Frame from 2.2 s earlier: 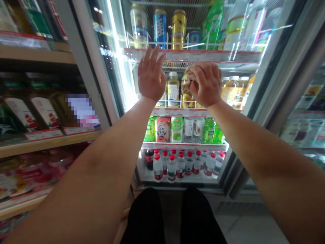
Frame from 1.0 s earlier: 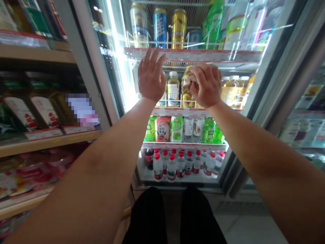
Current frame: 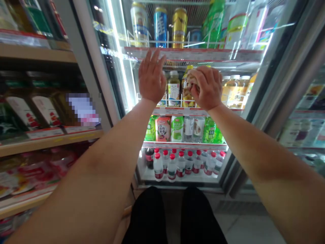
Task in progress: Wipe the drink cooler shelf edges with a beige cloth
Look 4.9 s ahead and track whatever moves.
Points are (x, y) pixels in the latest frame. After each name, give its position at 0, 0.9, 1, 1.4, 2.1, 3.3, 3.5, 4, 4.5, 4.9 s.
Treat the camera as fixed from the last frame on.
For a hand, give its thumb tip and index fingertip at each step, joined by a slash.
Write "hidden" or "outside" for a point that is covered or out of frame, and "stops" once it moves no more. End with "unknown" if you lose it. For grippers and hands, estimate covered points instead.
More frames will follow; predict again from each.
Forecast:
beige patterned cloth: (192, 80) (192, 81) (192, 82) (192, 82) (193, 82) (193, 84) (193, 85) (193, 86) stops
left hand: (166, 75)/(167, 56) (166, 76)/(166, 57) (166, 76)/(166, 57) (167, 77)/(166, 58) (165, 75)/(165, 58) (165, 77)/(165, 60) (166, 77)/(165, 60) (165, 79)/(165, 61) (164, 80)/(165, 63) (163, 81)/(166, 64)
right hand: (194, 87)/(190, 73) (193, 88)/(190, 74) (193, 88)/(190, 74) (194, 88)/(190, 75) (194, 89)/(191, 75) (194, 90)/(190, 77) (194, 91)/(191, 77) (194, 92)/(191, 79) stops

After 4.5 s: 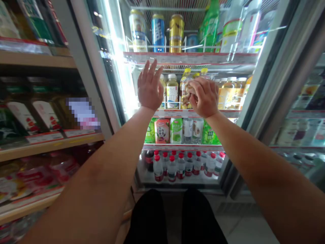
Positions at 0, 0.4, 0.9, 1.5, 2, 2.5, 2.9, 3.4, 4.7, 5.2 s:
beige patterned cloth: (190, 89) (191, 90) (191, 91) (191, 91) (191, 91) (192, 92) (194, 89) (203, 72) (196, 68) (202, 67)
left hand: (162, 83)/(163, 67) (162, 85)/(163, 68) (162, 85)/(163, 69) (160, 85)/(160, 70) (159, 88)/(162, 73) (158, 98)/(163, 83) (159, 89)/(163, 74) (160, 88)/(165, 69) (162, 89)/(164, 70) (161, 88)/(163, 71)
right hand: (192, 95)/(189, 83) (192, 96)/(188, 84) (192, 97)/(188, 85) (192, 97)/(189, 85) (192, 97)/(188, 86) (192, 98)/(189, 86) (194, 93)/(190, 82) (205, 76)/(198, 62) (197, 72)/(194, 54) (201, 74)/(201, 56)

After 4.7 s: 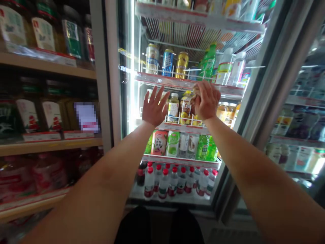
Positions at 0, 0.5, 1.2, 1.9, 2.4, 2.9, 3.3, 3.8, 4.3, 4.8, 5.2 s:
beige patterned cloth: (197, 94) (201, 94) (199, 96) (192, 104) (197, 103) (195, 101) (188, 111) (190, 111) (175, 100) (185, 95) (187, 86)
left hand: (166, 106)/(170, 92) (166, 105)/(169, 92) (166, 106)/(170, 92) (166, 106)/(169, 93) (166, 106)/(169, 93) (167, 105)/(170, 92) (180, 114)/(188, 102) (185, 114)/(195, 105) (171, 107)/(178, 92) (183, 105)/(190, 93) (183, 100)/(192, 84)
right hand: (197, 97)/(195, 83) (200, 98)/(201, 85) (200, 100)/(197, 89) (193, 106)/(190, 96) (197, 104)/(195, 93) (197, 106)/(194, 93) (189, 113)/(187, 99) (194, 111)/(190, 105) (213, 111)/(217, 99) (219, 114)/(218, 100) (219, 114)/(218, 100)

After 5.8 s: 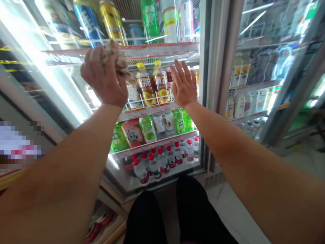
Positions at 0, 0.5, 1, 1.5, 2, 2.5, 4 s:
beige patterned cloth: (114, 61) (122, 66) (116, 64) (132, 70) (133, 72) (133, 73) (124, 74)
left hand: (122, 76)/(119, 55) (129, 82)/(128, 63) (121, 76)/(114, 52) (135, 87)/(134, 65) (135, 88)/(135, 68) (134, 90)/(134, 69) (127, 90)/(123, 65)
right hand: (176, 84)/(170, 67) (167, 66)/(162, 43) (167, 67)/(161, 45) (168, 67)/(161, 47) (169, 68)/(162, 47) (169, 68)/(162, 48) (170, 70)/(162, 50)

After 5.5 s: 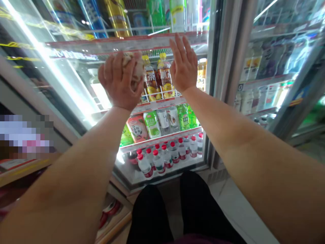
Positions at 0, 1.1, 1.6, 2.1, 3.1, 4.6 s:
beige patterned cloth: (132, 66) (142, 75) (141, 77) (133, 74) (141, 77) (146, 76)
left hand: (140, 83)/(134, 59) (142, 91)/(148, 74) (141, 89)/(145, 77) (135, 80)/(137, 68) (138, 87)/(141, 78) (146, 84)/(148, 78)

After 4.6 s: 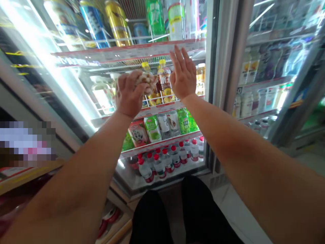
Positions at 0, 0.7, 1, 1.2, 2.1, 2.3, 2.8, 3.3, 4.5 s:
beige patterned cloth: (146, 82) (149, 83) (151, 84) (134, 73) (146, 81) (142, 79) (148, 85) (137, 76) (140, 80)
left hand: (146, 90)/(148, 84) (149, 95)/(154, 87) (150, 95)/(154, 87) (143, 90)/(143, 76) (146, 95)/(149, 82) (142, 93)/(145, 78) (148, 97)/(150, 84) (144, 93)/(143, 78) (143, 93)/(144, 79)

